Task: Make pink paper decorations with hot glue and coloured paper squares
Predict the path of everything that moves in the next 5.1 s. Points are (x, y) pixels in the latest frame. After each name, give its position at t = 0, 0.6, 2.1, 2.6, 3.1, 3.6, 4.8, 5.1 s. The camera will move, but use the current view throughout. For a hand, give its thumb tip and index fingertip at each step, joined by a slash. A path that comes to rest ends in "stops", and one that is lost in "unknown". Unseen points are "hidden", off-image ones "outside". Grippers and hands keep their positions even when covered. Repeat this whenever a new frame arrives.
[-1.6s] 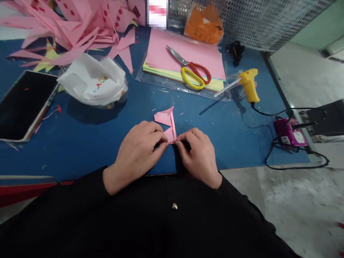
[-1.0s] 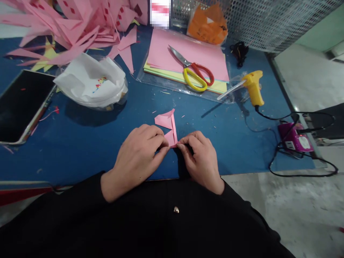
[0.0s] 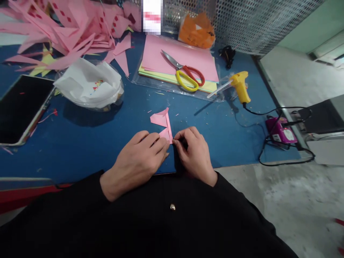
folded pink paper decoration: (164, 126) (163, 127) (140, 70) (155, 90) (148, 109) (142, 108) (139, 108) (145, 113)
yellow hot glue gun: (240, 84) (240, 84) (240, 84) (240, 84) (240, 84) (231, 77) (183, 83) (188, 92)
left hand: (168, 151)/(167, 146) (162, 156)/(165, 147) (111, 45)/(115, 59) (133, 63)/(137, 59) (146, 102)/(147, 102) (141, 99)/(143, 108) (142, 95)/(142, 101) (149, 104)/(150, 108)
right hand: (177, 139)/(176, 141) (180, 154)/(167, 142) (166, 64)/(166, 67) (175, 69)/(172, 75) (155, 90)/(155, 95) (224, 68)/(226, 62) (157, 93)/(164, 92) (160, 104)/(169, 97)

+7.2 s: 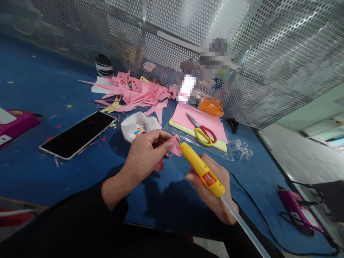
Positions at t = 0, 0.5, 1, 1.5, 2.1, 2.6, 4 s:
folded pink paper decoration: (170, 149) (170, 149) (170, 148) (169, 149) (169, 148) (172, 150) (112, 135)
yellow hot glue gun: (202, 168) (202, 168) (202, 168) (201, 168) (202, 168) (212, 149) (234, 143)
left hand: (176, 140)/(175, 141) (177, 140)/(176, 142) (177, 140)/(175, 143) (177, 140)/(175, 142) (176, 141)/(175, 141) (178, 142)/(176, 143) (114, 129)/(113, 127)
right hand: (185, 173)/(193, 178) (185, 173)/(195, 178) (184, 173)/(195, 178) (184, 172)/(197, 180) (184, 172)/(196, 179) (195, 155)/(200, 156) (172, 139)/(169, 128)

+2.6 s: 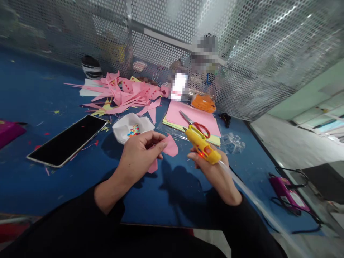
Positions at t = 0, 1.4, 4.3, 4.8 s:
folded pink paper decoration: (164, 149) (102, 139) hidden hidden
yellow hot glue gun: (202, 145) (239, 143) stops
left hand: (170, 141)/(168, 142) (104, 133)/(103, 131) unknown
right hand: (188, 152)/(193, 153) (165, 138)/(161, 128) (154, 137)/(156, 145) (156, 138)/(157, 144)

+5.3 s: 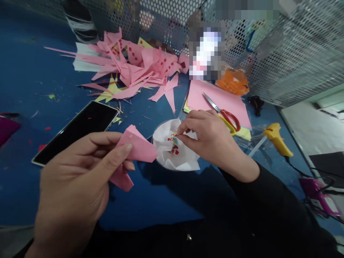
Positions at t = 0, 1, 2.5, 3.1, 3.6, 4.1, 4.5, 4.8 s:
folded pink paper decoration: hidden (200, 142) (199, 151) (199, 151) (200, 149) (199, 154) (199, 157) (199, 157)
small red paper square: (175, 136) (216, 141) (205, 148) (205, 148) hidden hidden hidden hidden
right hand: (182, 132)/(181, 137) (219, 143)/(217, 145) (208, 145)/(212, 155) (209, 144)/(212, 153) (216, 142)/(220, 150) (209, 147)/(213, 153) stops

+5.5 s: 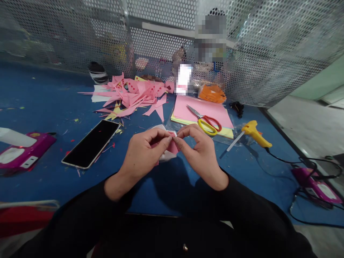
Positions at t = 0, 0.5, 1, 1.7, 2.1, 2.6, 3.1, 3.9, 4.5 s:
folded pink paper decoration: (170, 145) (170, 145) (166, 143) (165, 147) (163, 152) (161, 154) (163, 154) (163, 152) (163, 150)
left hand: (173, 138)/(174, 141) (172, 136)/(173, 140) (169, 132)/(170, 139) (174, 133)/(172, 143) (172, 134)/(171, 142) (170, 136)/(168, 146) (173, 141)/(170, 146) (171, 136)/(169, 144) (171, 136)/(171, 143)
right hand: (175, 137)/(178, 142) (177, 135)/(182, 136) (174, 136)/(178, 131) (173, 140)/(177, 131) (175, 143)/(176, 132) (173, 145)/(173, 134) (172, 144)/(174, 135) (174, 144)/(175, 133) (174, 142)/(175, 132)

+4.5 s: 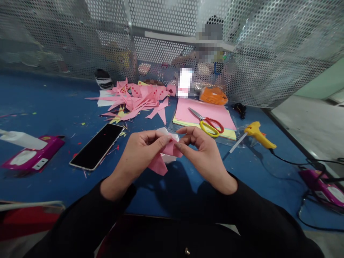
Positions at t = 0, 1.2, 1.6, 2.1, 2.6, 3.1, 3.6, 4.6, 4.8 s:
folded pink paper decoration: (166, 152) (162, 143) (162, 146) (167, 149) (172, 152) (172, 154) (174, 152) (164, 143) (164, 143)
yellow hot glue gun: (259, 134) (254, 130) (257, 130) (214, 135) (204, 138) (201, 141) (205, 140) (201, 165) (201, 165)
small red paper square: hidden (165, 131) (165, 133) (169, 136) (177, 142) (177, 144) (179, 142) (168, 131) (168, 131)
left hand: (174, 138)/(173, 144) (172, 142)/(169, 140) (173, 141)/(168, 144) (177, 142)/(171, 143) (180, 144)/(179, 148) (180, 146)/(178, 151) (181, 147)/(179, 153) (172, 136)/(172, 138) (172, 136)/(173, 138)
right hand: (177, 144)/(178, 134) (258, 138)/(255, 136) (257, 136)/(258, 132) (195, 143)/(198, 139) (182, 148)/(188, 144) (182, 151)/(187, 145) (185, 147)/(189, 144) (186, 165)/(194, 171) (186, 165)/(194, 172)

